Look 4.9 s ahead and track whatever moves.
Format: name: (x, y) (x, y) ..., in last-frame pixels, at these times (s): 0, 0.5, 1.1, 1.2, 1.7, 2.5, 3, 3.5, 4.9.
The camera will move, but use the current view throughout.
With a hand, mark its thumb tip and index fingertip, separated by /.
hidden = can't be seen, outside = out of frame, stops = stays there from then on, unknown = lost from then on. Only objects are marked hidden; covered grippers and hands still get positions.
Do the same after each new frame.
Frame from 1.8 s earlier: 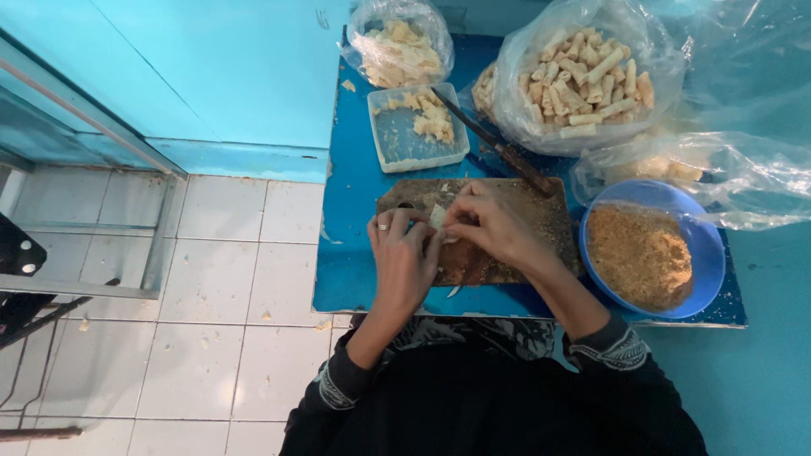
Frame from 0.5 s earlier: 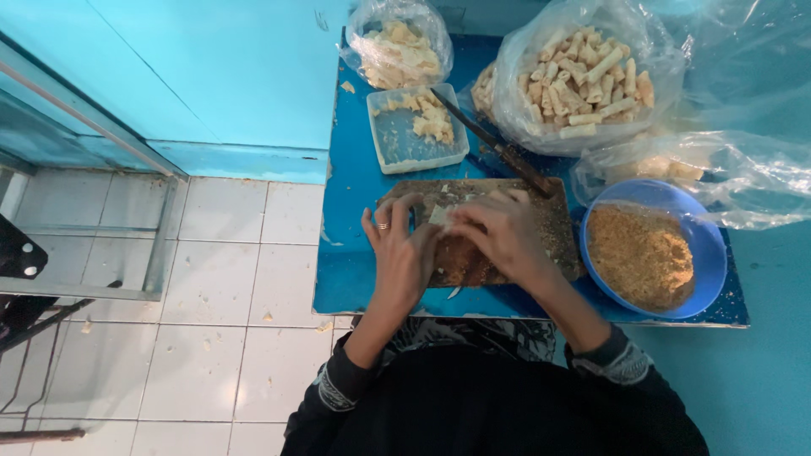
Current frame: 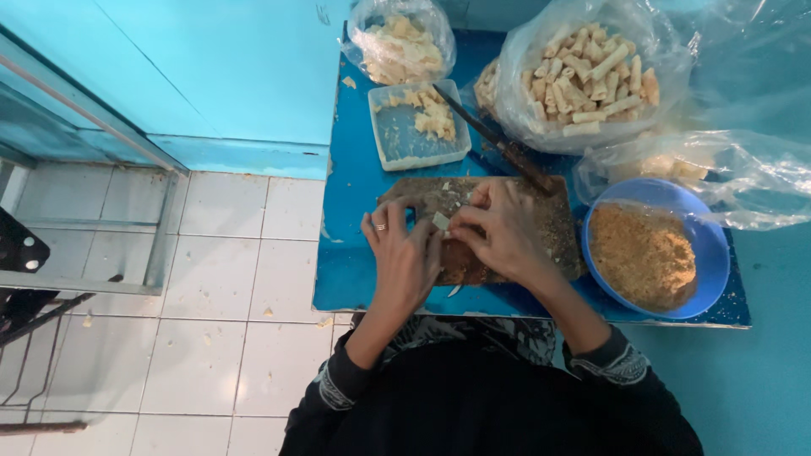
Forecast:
small rolled pastry wrapper: (440, 222) (441, 222) (437, 210) (437, 207) (433, 221) (434, 238) (436, 235) (431, 237) (450, 237)
dark-handled knife: (495, 141) (495, 141) (495, 141) (495, 141) (495, 141) (492, 146) (499, 240) (471, 272) (497, 159)
left hand: (436, 234)/(432, 229) (439, 240)/(434, 233) (392, 230)/(382, 200) (389, 229)/(377, 199) (433, 253)/(422, 224) (426, 247)/(428, 240) (435, 246)/(434, 236) (426, 244)/(424, 238) (448, 243)/(441, 231)
right hand: (453, 239)/(456, 230) (451, 231)/(458, 228) (444, 197)/(448, 189) (440, 193)/(448, 184) (443, 227)/(448, 216) (526, 177)/(515, 141) (519, 287)/(526, 247) (513, 321)/(517, 284) (543, 209)/(535, 156)

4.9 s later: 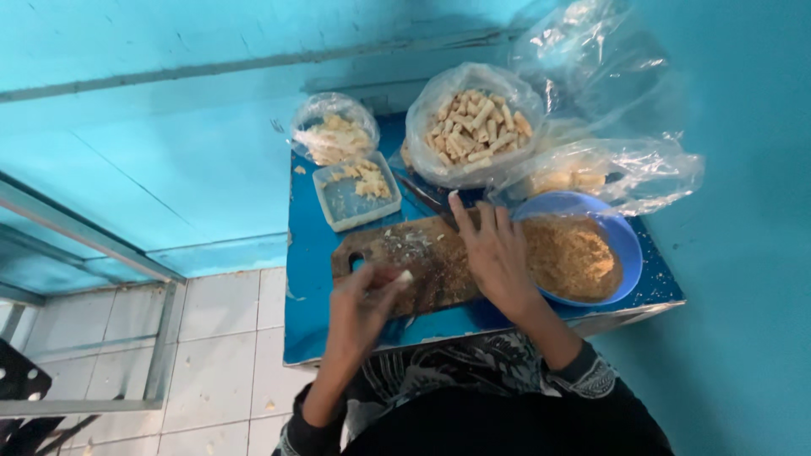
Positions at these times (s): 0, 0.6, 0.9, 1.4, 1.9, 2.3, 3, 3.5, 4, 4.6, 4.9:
small rolled pastry wrapper: (403, 277) (421, 219) hidden hidden hidden hidden hidden hidden hidden hidden hidden
stack of pastry wrappers: hidden hidden hidden hidden (564, 187) (583, 205) (456, 249) (430, 253) (410, 280) (407, 277) (398, 296)
left hand: (402, 283)/(394, 274) (402, 286)/(383, 249) (381, 299)/(358, 261) (344, 315)/(338, 292) (336, 317)/(334, 300) (332, 318)/(330, 299) (330, 326)/(327, 308) (354, 314)/(345, 289) (389, 288)/(390, 268) (418, 303)/(398, 277) (390, 295)/(389, 285)
right hand: (478, 237)/(455, 194) (434, 222)/(422, 215) (506, 150)/(483, 129) (559, 186)/(557, 177) (577, 180)/(584, 170) (608, 203)/(605, 184) (460, 241)/(455, 216) (432, 247)/(430, 221) (427, 276)/(428, 247) (433, 290)/(429, 277) (465, 261)/(460, 255)

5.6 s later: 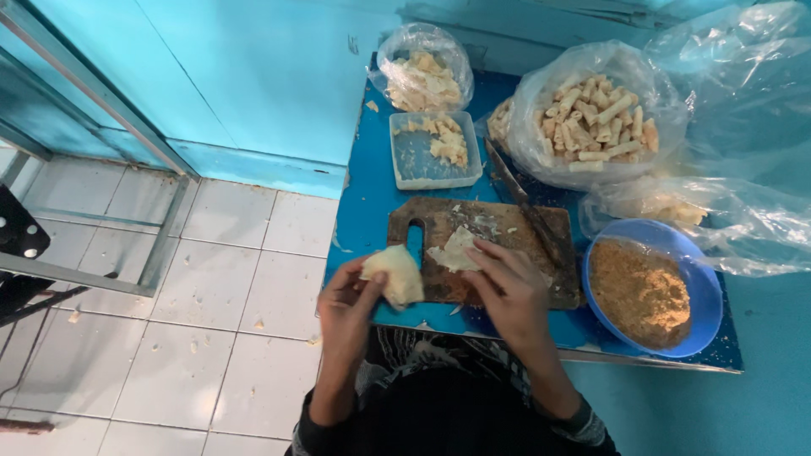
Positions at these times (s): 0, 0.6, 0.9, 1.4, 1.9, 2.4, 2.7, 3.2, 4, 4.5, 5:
stack of pastry wrappers: (394, 275) (436, 274) (387, 273) (390, 276) (418, 278) (424, 281) (416, 289) (365, 276) (356, 276) stops
thin pastry wrapper: hidden (456, 278) (504, 239) (456, 254) (472, 248) (472, 248) (472, 248) (472, 248) hidden hidden hidden
thin pastry wrapper: hidden hidden hidden hidden hidden (434, 289) (456, 281) (459, 267) (472, 265) stops
left hand: (381, 277)/(377, 255) (433, 280)/(426, 260) (378, 277)/(372, 258) (382, 280)/(371, 255) (424, 295)/(410, 261) (436, 302)/(419, 270) (405, 286)/(403, 270) (353, 277)/(341, 254) (475, 294)/(462, 262) (479, 295)/(464, 257) (481, 291)/(464, 255)
right hand: (463, 275)/(466, 251) (467, 280)/(462, 271) (511, 259)/(512, 248) (456, 280)/(459, 260) (436, 295)/(435, 282) (443, 297)/(442, 287) (474, 284)/(469, 276) (459, 299)/(457, 284) (492, 170)/(466, 144) (482, 181)/(483, 177) (481, 199)/(487, 190)

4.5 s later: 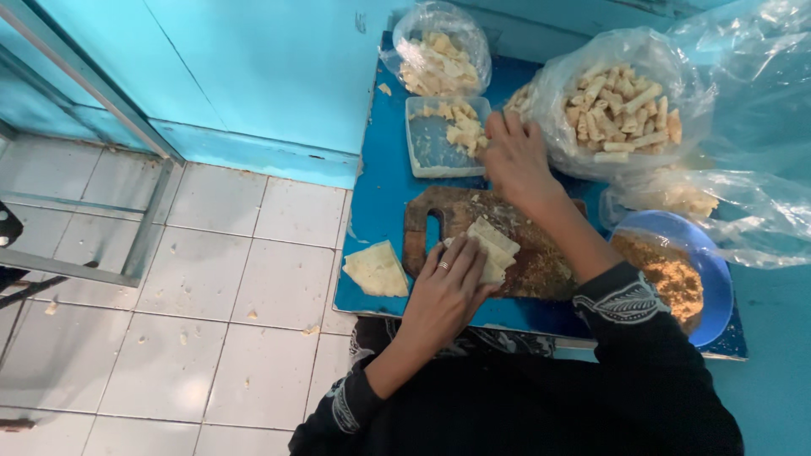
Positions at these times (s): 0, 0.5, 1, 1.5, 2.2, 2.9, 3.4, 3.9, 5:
thin pastry wrapper: (488, 253) (490, 251) (489, 253) (487, 256) (480, 258) (470, 261) (468, 265) (468, 264) (475, 261)
square clear plastic container: (449, 137) (462, 142) stops
left hand: (493, 286)/(478, 248) (496, 282)/(478, 245) (494, 286)/(478, 250) (493, 290)/(483, 253) (485, 289)/(470, 267) (458, 284)/(455, 260) (442, 279)/(431, 261) (449, 288)/(437, 277) (460, 282)/(463, 260)
right hand: (493, 170)/(493, 166) (491, 188)/(498, 179) (494, 188)/(502, 175) (526, 263)/(491, 236) (507, 264)/(475, 238) (618, 279)/(633, 243) (602, 291)/(615, 272) (484, 283)/(490, 272) (493, 280)/(503, 273)

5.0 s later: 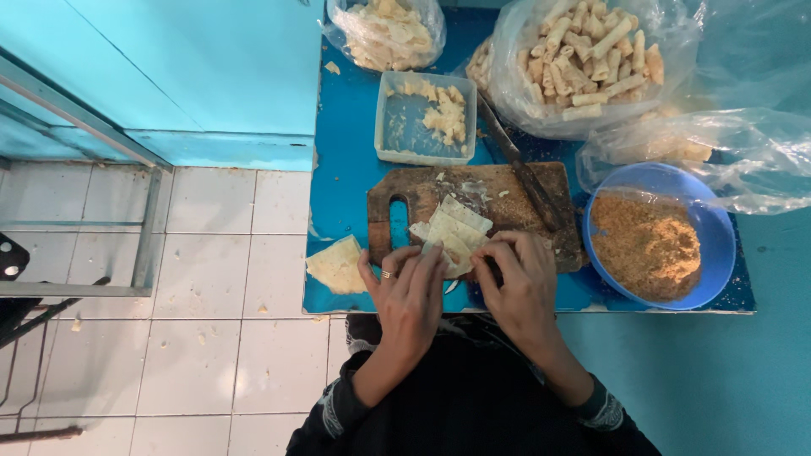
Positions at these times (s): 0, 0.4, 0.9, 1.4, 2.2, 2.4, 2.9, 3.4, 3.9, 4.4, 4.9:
thin pastry wrapper: (452, 242) (452, 237) (452, 236) (446, 233) (448, 228) (448, 226) (440, 224) (441, 228) (588, 98) hidden hidden
left hand: (439, 265)/(437, 244) (442, 264)/(438, 257) (437, 265)/(437, 256) (437, 260)/(431, 256) (437, 245)/(429, 246) (440, 252)/(438, 244) (438, 252)/(427, 219) (440, 253)/(432, 251) (438, 252)/(435, 244) (454, 271)/(446, 262) (437, 273)/(427, 261)
right hand: (474, 259)/(483, 251) (468, 264)/(468, 252) (460, 279)/(459, 257) (450, 256)/(460, 245) (453, 250)/(455, 243) (451, 244)/(456, 236) (450, 226)/(456, 220) (440, 237)/(450, 223) (599, 109)/(600, 90) (609, 237)/(610, 224) (604, 262)/(609, 249)

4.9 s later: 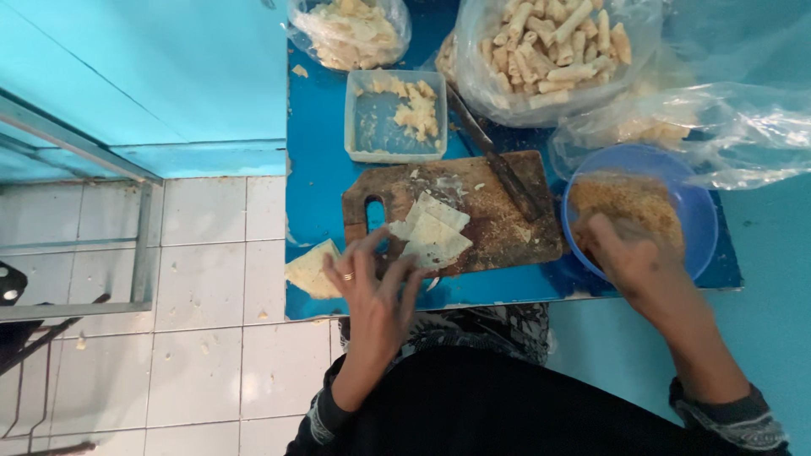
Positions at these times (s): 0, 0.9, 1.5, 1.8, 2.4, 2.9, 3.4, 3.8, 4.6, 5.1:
thin pastry wrapper: (435, 234) (439, 232) (438, 228) (437, 227) (432, 221) (431, 218) (432, 217) (434, 215) (423, 214) (443, 189)
left hand: (420, 271)/(410, 259) (424, 266)/(419, 254) (429, 255)/(424, 237) (427, 268)/(425, 252) (425, 253)/(416, 248) (426, 252)/(420, 245) (425, 244)/(421, 229) (425, 238)/(423, 231) (422, 237)/(411, 228) (417, 232)/(411, 231)
right hand: (589, 248)/(592, 234) (473, 246)/(471, 230) (466, 246)/(463, 237) (453, 254)/(448, 240) (441, 244)/(445, 236) (440, 252)/(438, 242) (440, 244)/(438, 235) (439, 242)/(441, 226) (424, 198)/(434, 186) (448, 196)/(454, 184)

